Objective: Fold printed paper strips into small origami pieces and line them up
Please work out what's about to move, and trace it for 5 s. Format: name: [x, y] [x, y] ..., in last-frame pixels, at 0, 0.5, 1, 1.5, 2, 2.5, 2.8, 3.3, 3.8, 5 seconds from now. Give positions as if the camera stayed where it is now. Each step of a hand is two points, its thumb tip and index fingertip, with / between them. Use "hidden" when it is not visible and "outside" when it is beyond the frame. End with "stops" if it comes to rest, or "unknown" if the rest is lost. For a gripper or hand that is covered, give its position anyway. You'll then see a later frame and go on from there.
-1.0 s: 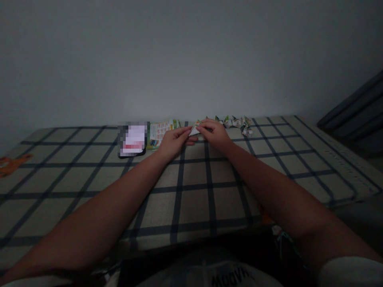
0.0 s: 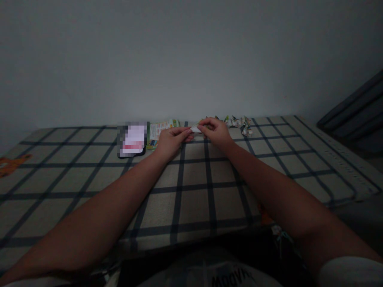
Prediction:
left hand: [194, 131]/[192, 130] [193, 130]/[192, 130] [192, 129]/[192, 130] [192, 129]/[192, 131] [192, 134]/[190, 138] [192, 134]/[194, 135] [192, 138]/[193, 139] [195, 138]/[196, 137] [193, 131]/[193, 130] [190, 131]/[190, 131]
right hand: [197, 127]/[199, 127] [198, 126]/[200, 125] [198, 126]/[200, 126] [197, 125]/[200, 125] [195, 130]/[199, 126] [194, 130]/[195, 130] [195, 134]/[197, 136] [195, 134]/[196, 130] [194, 130]/[199, 134] [196, 124]/[199, 131]

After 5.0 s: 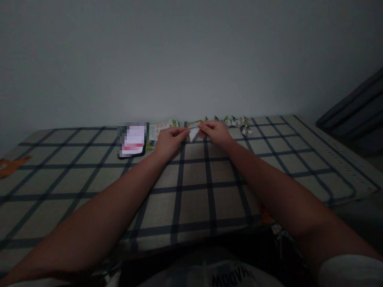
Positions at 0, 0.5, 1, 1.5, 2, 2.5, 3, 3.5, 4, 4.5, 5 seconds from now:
right hand: [195, 124]/[199, 131] [193, 129]/[196, 134] [193, 129]/[197, 134] [192, 133]/[196, 137] [191, 137]/[193, 139] [192, 135]/[195, 140] [191, 132]/[197, 139] [192, 136]/[196, 141] [190, 136]/[197, 141] [190, 134]/[196, 140] [191, 134]/[196, 138]

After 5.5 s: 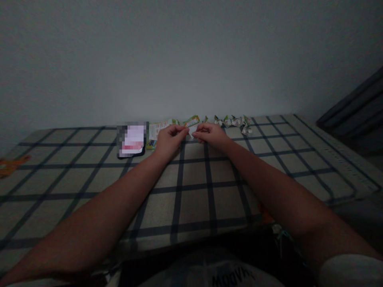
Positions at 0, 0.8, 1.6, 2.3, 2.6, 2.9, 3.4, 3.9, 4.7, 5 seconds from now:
right hand: [191, 135]/[196, 134] [192, 133]/[194, 135] [191, 135]/[195, 135] [190, 140]/[193, 137] [189, 140]/[195, 140] [189, 141]/[197, 143] [192, 127]/[197, 135] [193, 127]/[197, 134] [194, 127]/[196, 135] [190, 132]/[196, 137]

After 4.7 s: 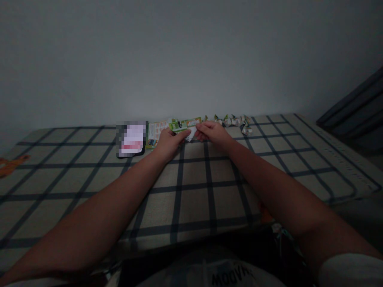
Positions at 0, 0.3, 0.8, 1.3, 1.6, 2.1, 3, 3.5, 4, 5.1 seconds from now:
left hand: [191, 132]/[188, 135] [191, 131]/[186, 138] [192, 133]/[186, 139] [192, 131]/[184, 141] [193, 134]/[187, 140] [194, 134]/[192, 135] [194, 135]/[192, 137] [195, 134]/[194, 134] [193, 132]/[194, 135] [189, 127]/[189, 126]
right hand: [193, 126]/[195, 135] [190, 132]/[195, 136] [193, 129]/[192, 120] [194, 129]/[187, 122] [194, 129]/[190, 124] [194, 129]/[189, 128] [194, 131]/[194, 133] [196, 129]/[194, 128] [198, 128]/[196, 128] [195, 132]/[190, 129]

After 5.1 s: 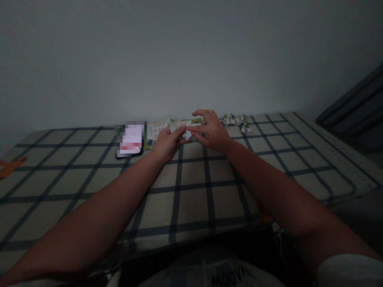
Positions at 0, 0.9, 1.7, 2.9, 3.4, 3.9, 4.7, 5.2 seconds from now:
left hand: [188, 127]/[188, 126] [186, 125]/[187, 126] [189, 127]/[190, 128] [184, 122]/[187, 130] [173, 116]/[181, 125] [172, 116]/[179, 129] [184, 123]/[182, 123] [183, 123]/[183, 123]
right hand: [193, 132]/[189, 129] [195, 127]/[195, 131] [191, 128]/[195, 132] [191, 129]/[194, 131] [193, 125]/[201, 134] [195, 120]/[201, 130] [199, 130]/[187, 127] [200, 131]/[191, 129]

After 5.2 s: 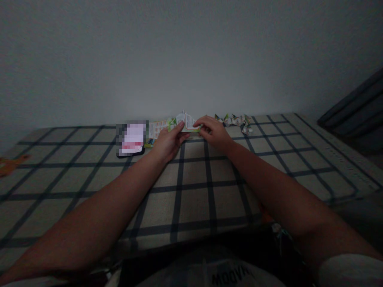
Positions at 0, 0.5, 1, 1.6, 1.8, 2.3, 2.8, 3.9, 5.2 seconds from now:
white and green printed folding paper: [186, 124] [185, 123] [188, 123] [187, 123] [188, 123] [191, 125] [193, 134] [192, 132] [189, 135]
left hand: [185, 122]/[185, 122] [184, 125]/[186, 123] [197, 132]/[195, 127] [189, 123]/[187, 126] [187, 123]/[187, 124] [193, 130]/[191, 130] [197, 139]/[196, 134] [197, 134]/[193, 137] [193, 130]/[186, 138]
right hand: [202, 131]/[193, 128] [194, 130]/[195, 131] [197, 124]/[200, 128] [195, 126]/[198, 126] [195, 124]/[197, 125] [198, 119]/[202, 129] [198, 120]/[202, 127] [193, 129]/[196, 133] [192, 134]/[196, 140]

